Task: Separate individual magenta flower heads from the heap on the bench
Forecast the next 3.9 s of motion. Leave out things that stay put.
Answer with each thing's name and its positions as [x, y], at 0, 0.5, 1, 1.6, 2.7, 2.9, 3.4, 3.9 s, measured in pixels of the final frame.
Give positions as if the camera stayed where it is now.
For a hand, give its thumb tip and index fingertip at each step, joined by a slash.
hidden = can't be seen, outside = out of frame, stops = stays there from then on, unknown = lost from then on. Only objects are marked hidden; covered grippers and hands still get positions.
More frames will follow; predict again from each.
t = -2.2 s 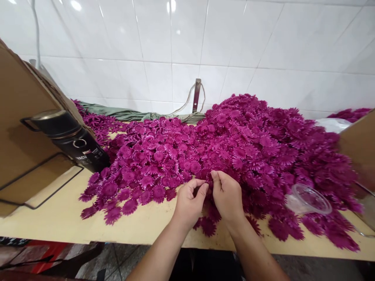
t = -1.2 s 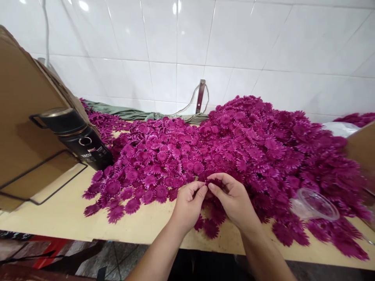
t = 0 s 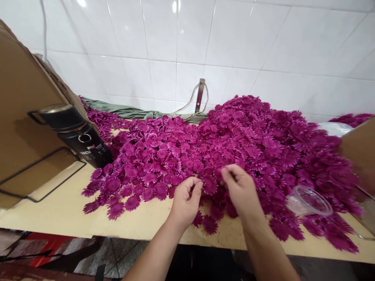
small stack of magenta flower heads: [206, 185] [203, 181] [204, 182] [209, 180] [212, 187] [208, 186] [211, 185] [220, 185]
left hand: [204, 182]/[202, 190] [205, 182]/[203, 187] [207, 185]/[207, 180] [205, 180]/[208, 180] [217, 188]/[216, 192] [212, 185]/[212, 188] [209, 181]/[210, 191] [215, 174]/[220, 184]
right hand: [224, 169]/[225, 180] [206, 179]/[203, 172] [210, 175]/[208, 180] [211, 175]/[209, 179] [216, 180]/[220, 197] [212, 184]/[210, 190] [216, 189]/[213, 194] [224, 190]/[223, 195]

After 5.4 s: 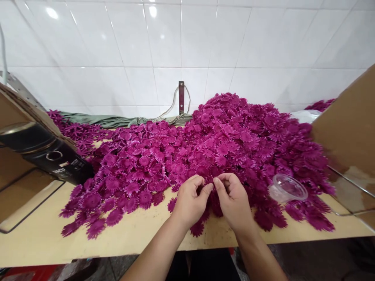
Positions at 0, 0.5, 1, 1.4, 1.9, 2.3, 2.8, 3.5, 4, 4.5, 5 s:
small stack of magenta flower heads: [210, 185] [203, 185] [189, 187] [184, 181] [190, 182] [183, 185] [182, 180] [183, 187] [183, 182] [181, 187] [184, 186]
left hand: [209, 182]/[201, 194] [209, 185]/[201, 192] [192, 189]/[188, 193] [187, 182]/[182, 190] [191, 180]/[180, 192] [186, 184]/[183, 192] [185, 179]/[176, 193] [185, 183]/[183, 189] [184, 179]/[177, 192] [185, 186]/[183, 191] [185, 183]/[177, 197]
right hand: [215, 179]/[215, 180] [210, 184]/[205, 189] [213, 144]/[215, 132] [187, 184]/[185, 176] [193, 176]/[191, 182] [208, 143]/[208, 138] [187, 180]/[184, 177] [197, 158]/[194, 151] [186, 183]/[184, 187] [201, 151]/[198, 143] [183, 188]/[185, 190]

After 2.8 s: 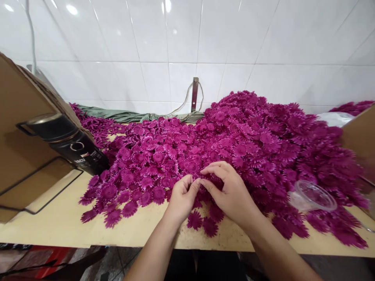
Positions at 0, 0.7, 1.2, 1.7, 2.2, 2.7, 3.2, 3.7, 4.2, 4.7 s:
small stack of magenta flower heads: [199, 179] [201, 186] [200, 181] [198, 186] stops
left hand: [204, 178]/[192, 191] [204, 183]/[199, 188] [203, 178]/[193, 191] [204, 185]/[199, 190] [204, 183]/[193, 196] [201, 185]/[198, 188] [202, 183]/[193, 194] [204, 181]/[190, 193] [200, 184]/[198, 187] [202, 182]/[193, 196]
right hand: [205, 179]/[202, 176] [217, 157]/[213, 150] [202, 182]/[201, 186] [220, 150]/[216, 142] [201, 187]/[202, 189] [223, 150]/[221, 144] [200, 190]/[198, 189] [199, 181]/[201, 183] [227, 147]/[224, 139] [199, 188]/[198, 190]

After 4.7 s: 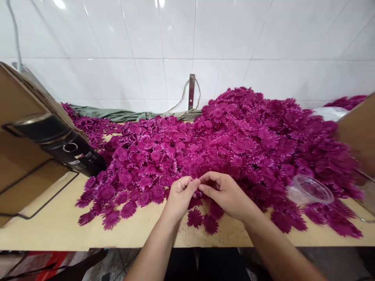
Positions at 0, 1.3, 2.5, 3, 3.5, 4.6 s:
small stack of magenta flower heads: [199, 183] [205, 177] [203, 184] [196, 182] stops
left hand: [202, 179]/[193, 195] [198, 180]/[200, 172] [200, 182]/[190, 197] [199, 180]/[195, 184] [201, 180]/[190, 192] [196, 177]/[193, 190]
right hand: [199, 186]/[198, 188] [208, 178]/[211, 180] [221, 163]/[220, 170] [205, 166]/[203, 164] [197, 187]/[198, 190] [199, 185]/[199, 189]

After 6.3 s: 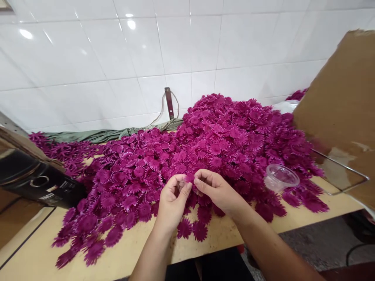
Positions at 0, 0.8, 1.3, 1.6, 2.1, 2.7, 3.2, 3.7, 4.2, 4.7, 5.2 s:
left hand: [191, 182]/[188, 181] [173, 160]/[171, 153] [242, 176]/[244, 171] [284, 175]/[282, 177] [275, 172]/[272, 171] [269, 177]/[267, 176] [270, 175]/[273, 184] [219, 180]/[224, 179] [175, 184]/[183, 186] [170, 185]/[179, 191] [163, 182]/[172, 183]
right hand: [193, 180]/[198, 185] [197, 140]/[198, 135] [286, 169]/[289, 173] unknown

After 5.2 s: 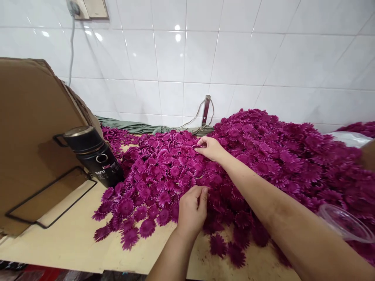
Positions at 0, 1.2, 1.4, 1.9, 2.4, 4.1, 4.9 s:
left hand: [205, 189]/[211, 192] [246, 201]/[238, 211] [243, 192]/[242, 194] [251, 191]/[251, 178] unknown
right hand: [197, 149]/[197, 147] [244, 202]/[246, 215] [247, 203]/[241, 211] [259, 186]/[244, 170] [256, 199]/[236, 167] [260, 186]/[239, 161] [236, 214]/[227, 180]

